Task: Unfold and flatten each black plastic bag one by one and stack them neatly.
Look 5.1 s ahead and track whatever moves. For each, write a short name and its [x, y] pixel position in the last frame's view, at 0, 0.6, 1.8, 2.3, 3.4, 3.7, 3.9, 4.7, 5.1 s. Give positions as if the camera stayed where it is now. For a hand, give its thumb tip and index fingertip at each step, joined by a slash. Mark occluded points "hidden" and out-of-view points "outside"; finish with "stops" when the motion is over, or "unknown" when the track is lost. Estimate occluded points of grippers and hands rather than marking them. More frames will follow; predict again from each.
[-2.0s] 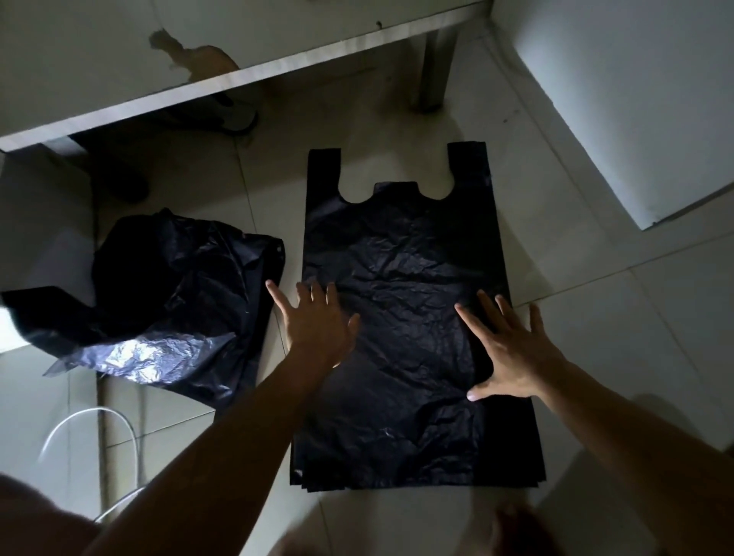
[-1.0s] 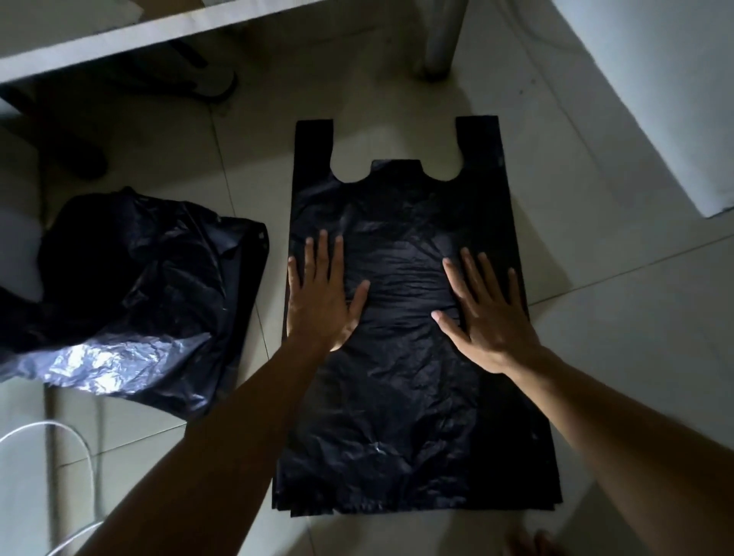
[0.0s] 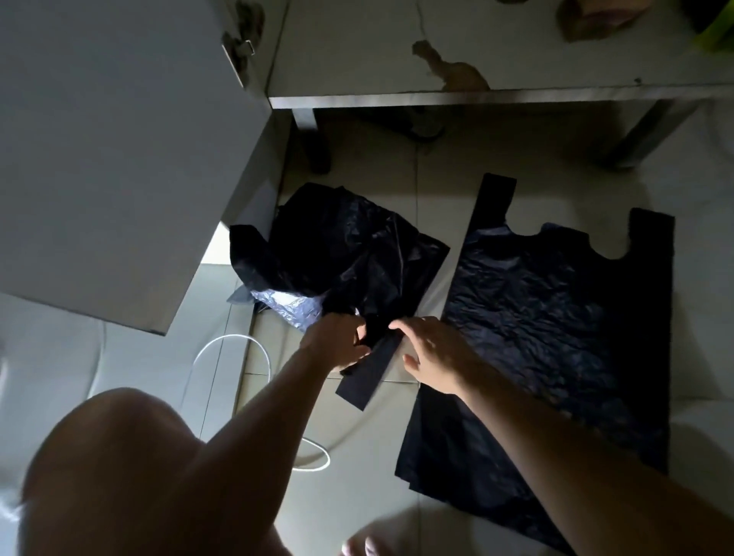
black plastic bag: [338, 264] [341, 266] [352, 265] [354, 262] [309, 51] outside outside outside outside
left hand: [368, 348]/[362, 332] [360, 317]/[346, 314] [344, 275]/[344, 271] [351, 304]/[340, 281] outside outside outside unknown
right hand: [405, 355]/[393, 326] [392, 352]/[384, 331] [398, 308]/[401, 280] [392, 265]/[401, 260] [365, 354]/[345, 350] outside outside unknown

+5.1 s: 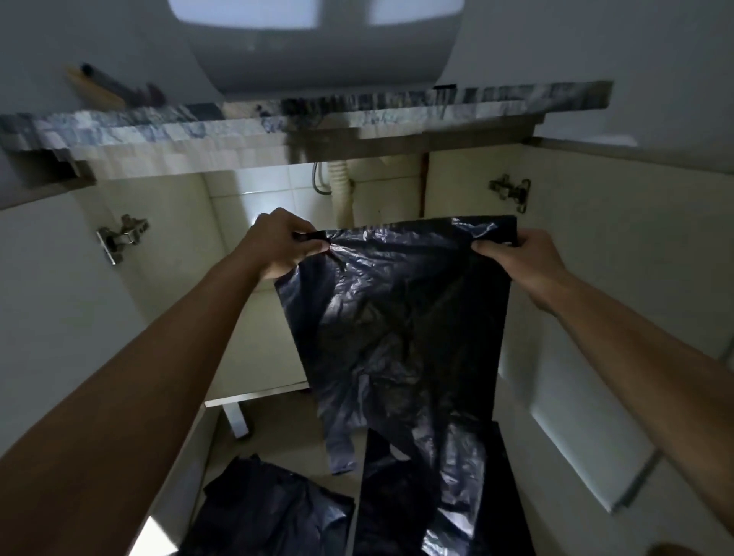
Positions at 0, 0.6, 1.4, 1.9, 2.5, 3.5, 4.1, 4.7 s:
black plastic bag: [401, 338] [428, 328] [463, 456] [451, 539] outside outside stops
left hand: [327, 244]/[322, 245] [367, 220]/[362, 219] [386, 521]/[376, 509] outside outside [409, 549]/[393, 509] [405, 543]/[390, 504] [401, 549]/[390, 511]
right hand: [470, 246]/[477, 244] [532, 233]/[527, 236] [601, 555]/[587, 553] outside outside outside/[495, 543] outside/[491, 532] outside/[461, 534]

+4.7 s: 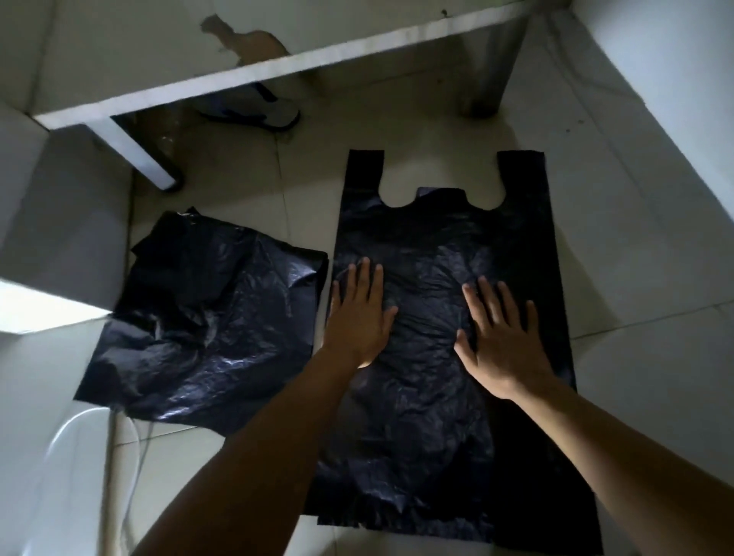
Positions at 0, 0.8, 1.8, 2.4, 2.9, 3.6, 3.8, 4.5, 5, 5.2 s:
black plastic bag: [209, 323] [210, 319] [186, 328] [77, 230] outside outside outside [533, 35] [470, 287] [453, 309]
left hand: [391, 304]/[378, 266] [252, 414]/[247, 394] [150, 354]/[152, 346] outside unknown
right hand: [459, 334]/[470, 288] [286, 432]/[275, 389] [220, 312]/[215, 314] [82, 44]/[81, 61] unknown

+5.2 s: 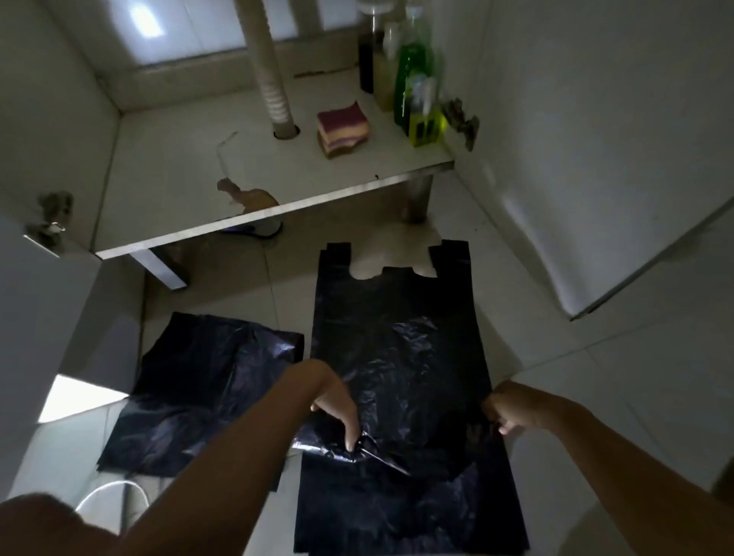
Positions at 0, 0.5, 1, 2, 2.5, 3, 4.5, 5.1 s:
black plastic bag: [396, 367] [402, 406] [392, 397] stops
black plastic bag: [204, 392] [204, 392] [204, 392] [204, 392] [204, 392] [204, 392] [186, 362] [166, 227]
left hand: [357, 447]/[349, 435] [368, 487]/[364, 485] [367, 401]/[354, 364] [375, 352]/[355, 324] [365, 333]/[345, 308] [313, 356]/[309, 351] [141, 331]/[119, 332] [47, 109]/[24, 104]
right hand: [491, 424]/[488, 425] [499, 430]/[497, 460] [444, 412]/[445, 372] [415, 368]/[429, 334] [407, 346]/[423, 314] [374, 360]/[374, 330] [171, 262]/[175, 273] [172, 156]/[177, 66]

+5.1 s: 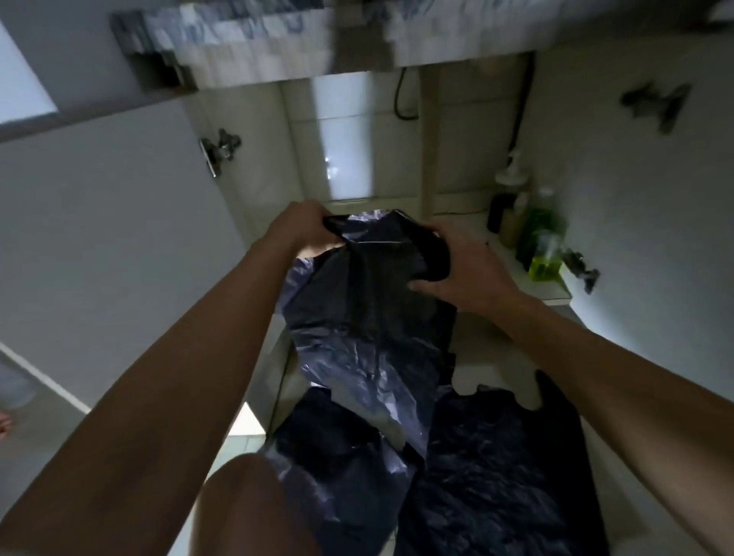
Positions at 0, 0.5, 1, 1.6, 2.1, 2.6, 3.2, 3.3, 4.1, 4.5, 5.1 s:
black plastic bag: [373, 315] [455, 326] [534, 283] [528, 383] [508, 450] [507, 479] [497, 507] stops
left hand: [343, 246]/[331, 241] [396, 240]/[385, 233] [481, 182]/[470, 178] [460, 408]/[446, 393] [446, 502]/[435, 489] [449, 546]/[440, 525] [483, 472]/[461, 433] [471, 474]/[451, 435] [469, 463]/[451, 426] [468, 467]/[451, 432] [387, 452]/[369, 457]
right hand: [408, 281]/[421, 236] [543, 286]/[558, 255] [658, 221]/[677, 213] [663, 489]/[662, 476] outside outside [545, 514]/[547, 481] [537, 514]/[542, 475] [531, 504]/[545, 470] [530, 510]/[543, 473] [448, 478]/[448, 437]

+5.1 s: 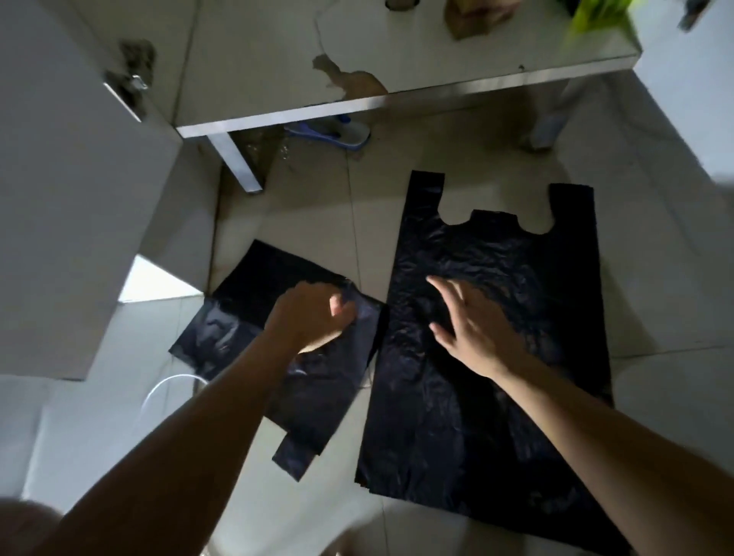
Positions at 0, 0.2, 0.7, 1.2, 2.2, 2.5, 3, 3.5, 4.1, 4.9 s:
black plastic bag: [281, 332] [281, 332] [292, 323] [276, 321] [260, 300] [265, 302] [244, 283] [204, 94] [343, 5] outside
left hand: [353, 303]/[332, 310] [344, 405]/[319, 375] [282, 333]/[273, 328] [244, 275]/[219, 272] [206, 235]/[183, 231] [209, 250]/[192, 241] [156, 180]/[143, 172] outside outside outside
right hand: [433, 323]/[434, 278] [375, 337]/[359, 298] [338, 286]/[340, 283] [314, 284]/[329, 275] [278, 238]/[279, 238] [255, 228]/[258, 234] [207, 163]/[208, 173] outside outside outside

